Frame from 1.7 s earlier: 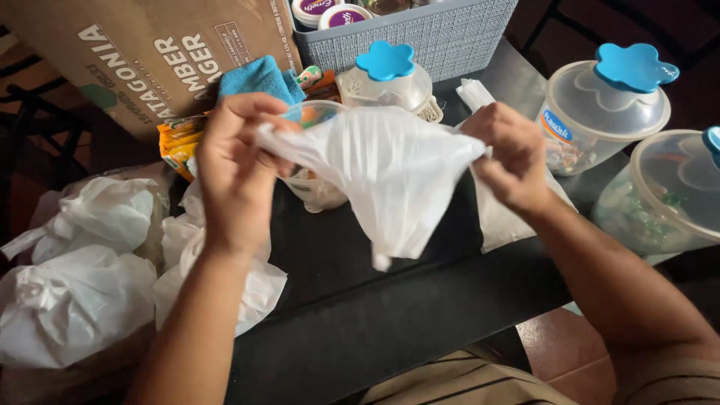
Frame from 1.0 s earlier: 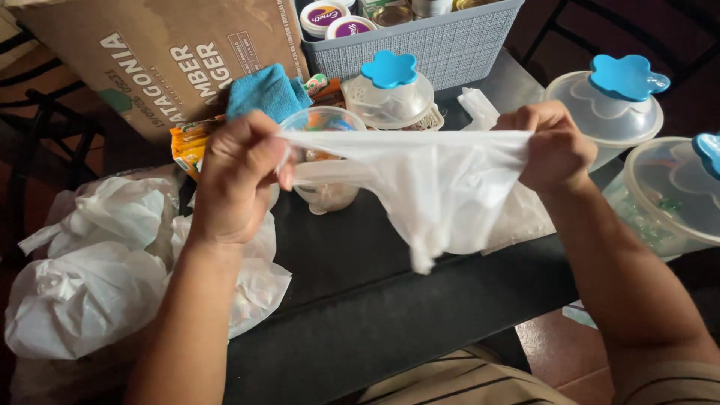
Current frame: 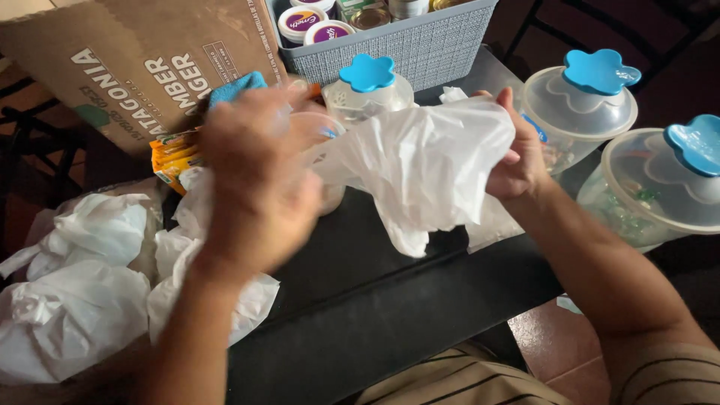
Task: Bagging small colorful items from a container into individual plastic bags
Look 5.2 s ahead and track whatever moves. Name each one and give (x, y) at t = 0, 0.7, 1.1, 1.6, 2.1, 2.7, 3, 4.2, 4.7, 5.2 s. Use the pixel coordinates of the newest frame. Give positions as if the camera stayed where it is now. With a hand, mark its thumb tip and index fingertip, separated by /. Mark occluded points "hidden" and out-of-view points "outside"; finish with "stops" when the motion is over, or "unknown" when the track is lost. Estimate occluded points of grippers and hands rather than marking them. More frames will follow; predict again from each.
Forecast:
empty white plastic bag: (425, 166) (383, 221) (382, 221) (422, 190) (418, 221) (366, 170) (389, 168) (536, 149) (543, 130) (545, 147)
left hand: (300, 165)/(326, 129) (328, 192)/(356, 169) (358, 199)/(372, 155) (333, 189)/(326, 189) (300, 210)/(279, 228) (215, 134)/(218, 139) (226, 124)/(223, 103) (469, 211)/(486, 207) (477, 185)/(476, 181) (508, 179)/(500, 176)
right hand: (511, 93)/(489, 100) (468, 170)/(457, 132) (416, 213)/(418, 192) (480, 118)/(466, 134) (508, 114)/(505, 138) (446, 138)/(460, 114) (488, 137)/(497, 115) (512, 236)/(522, 187) (498, 227)/(493, 202) (493, 272)/(480, 227)

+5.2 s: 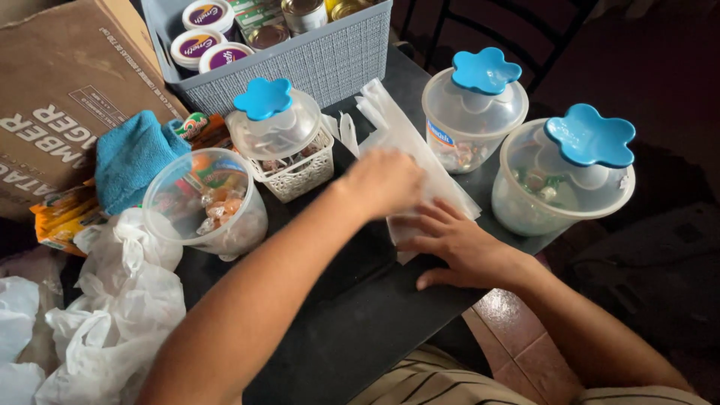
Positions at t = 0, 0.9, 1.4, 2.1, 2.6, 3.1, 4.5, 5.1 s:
empty white plastic bag: (422, 174) (402, 177) (286, 251) stops
white plastic candy bag: (133, 244) (133, 244) (133, 244) (108, 247) (121, 270) (276, 259) (276, 285) (262, 280)
left hand: (423, 191)/(418, 187) (377, 126)/(370, 119) (297, 231)/(296, 233) (59, 236)/(75, 238) (36, 214)/(56, 235) (237, 242)/(239, 252) (255, 276)/(248, 245) (178, 264)/(199, 237)
right hand: (413, 295)/(397, 249) (424, 308)/(394, 267) (425, 291)/(402, 266) (273, 274)/(271, 262) (271, 228)/(268, 220) (307, 216)/(306, 212) (298, 253)/(301, 246) (305, 248)/(323, 242)

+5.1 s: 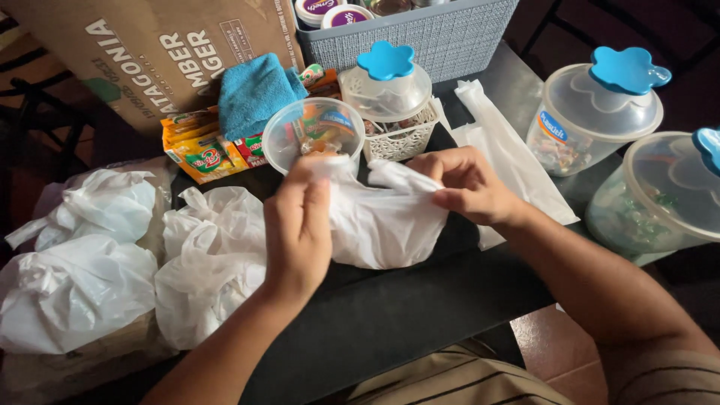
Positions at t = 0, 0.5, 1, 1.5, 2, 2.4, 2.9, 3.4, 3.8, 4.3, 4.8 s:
white plastic candy bag: (382, 219) (407, 222) (400, 247) (393, 230) (383, 234) (381, 230) (383, 226) (377, 243) (380, 243) (383, 225) (381, 243)
orange wrapped candies: hidden hidden hidden (383, 229) (383, 229) (383, 229) (383, 229) (367, 238) (372, 239) (374, 232) (369, 235)
left hand: (318, 185)/(338, 166) (386, 218)/(389, 222) (367, 265)/(361, 264) (397, 252)/(374, 259) (359, 264)/(350, 219) (363, 267)/(349, 216) (366, 267)/(348, 216) (363, 264)/(347, 222) (365, 262)/(348, 221) (365, 266)/(346, 219) (366, 259)/(348, 222)
right hand: (433, 198)/(442, 198) (449, 174)/(457, 162) (421, 229)/(406, 228) (422, 256)/(394, 204) (402, 242)/(387, 200) (386, 217)/(381, 192) (359, 165)/(370, 169) (375, 222)/(379, 222) (369, 229)/(376, 217) (341, 151)/(344, 140) (365, 239)/(382, 228)

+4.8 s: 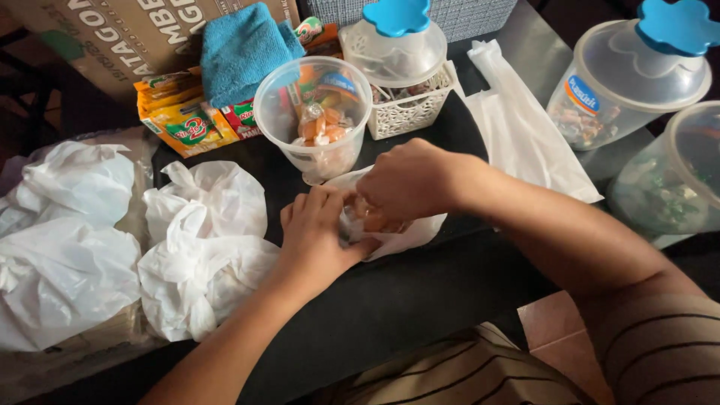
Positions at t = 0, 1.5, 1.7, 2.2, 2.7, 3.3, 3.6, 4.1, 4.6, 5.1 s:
white plastic candy bag: (391, 225) (391, 203) (391, 220) (391, 228) (391, 207) (389, 223) (389, 210) (385, 226) (387, 208) (387, 221)
left hand: (374, 242)/(353, 201) (373, 248)/(352, 194) (376, 247)/(353, 196) (373, 241)/(338, 179) (374, 246)/(345, 186) (373, 241)/(340, 186) (372, 244)/(343, 186) stops
right hand: (373, 221)/(391, 208) (343, 101)/(328, 60) (379, 200)/(378, 204) (359, 215)/(366, 205) (341, 129)/(358, 121) (366, 204)/(366, 196) (345, 125)/(329, 101) (358, 197)/(361, 192) (338, 136)/(331, 101) (373, 193)/(382, 188)

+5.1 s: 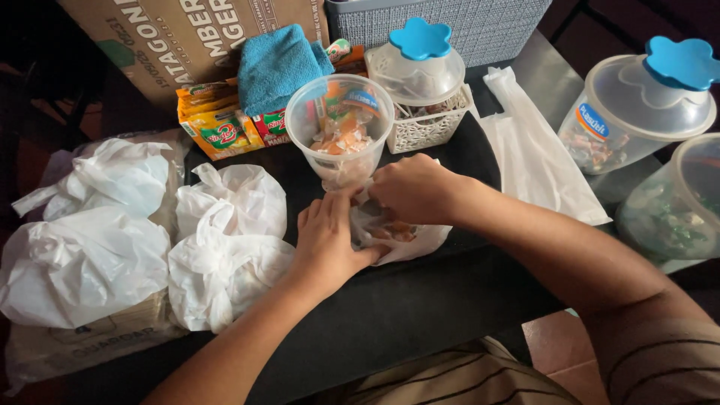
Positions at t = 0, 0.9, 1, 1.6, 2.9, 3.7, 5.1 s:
orange wrapped candies: (394, 225) (396, 224) (393, 224) (397, 222) (390, 227) (342, 133) (342, 133)
left hand: (382, 250)/(360, 190) (385, 253)/(360, 192) (385, 252)/(359, 192) (385, 251)/(359, 193) (383, 250)/(359, 193) (385, 253)/(359, 192) (375, 236)/(374, 212)
right hand: (387, 204)/(396, 200) (391, 191)/(382, 196) (391, 207)/(394, 207) (392, 193)/(388, 188) (383, 212)/(376, 206) (381, 203)/(386, 201) (394, 199)/(390, 193)

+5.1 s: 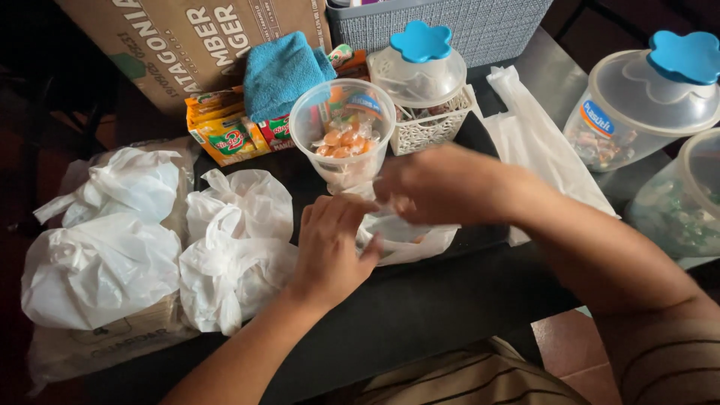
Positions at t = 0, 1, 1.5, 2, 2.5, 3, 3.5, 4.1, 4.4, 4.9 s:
white plastic candy bag: (405, 233) (398, 221) (388, 213) (387, 211) (400, 207) (425, 165) (456, 168) (440, 184) (421, 193) (457, 188)
left hand: (379, 238)/(377, 214) (405, 268)/(394, 265) (405, 270)/(401, 254) (407, 279)/(405, 242) (413, 281)/(393, 250) (420, 181)/(429, 173) (391, 159)/(394, 160) (332, 123)/(340, 91) (324, 111)/(327, 100) (350, 133)/(363, 114)
right hand: (396, 201)/(392, 195) (382, 179)/(395, 177) (431, 194)/(431, 203) (407, 196)/(409, 189) (396, 113)/(389, 92) (485, 198)/(466, 135) (499, 147)/(496, 124) (511, 152)/(505, 135) (497, 178)/(486, 180) (532, 151)/(523, 154)

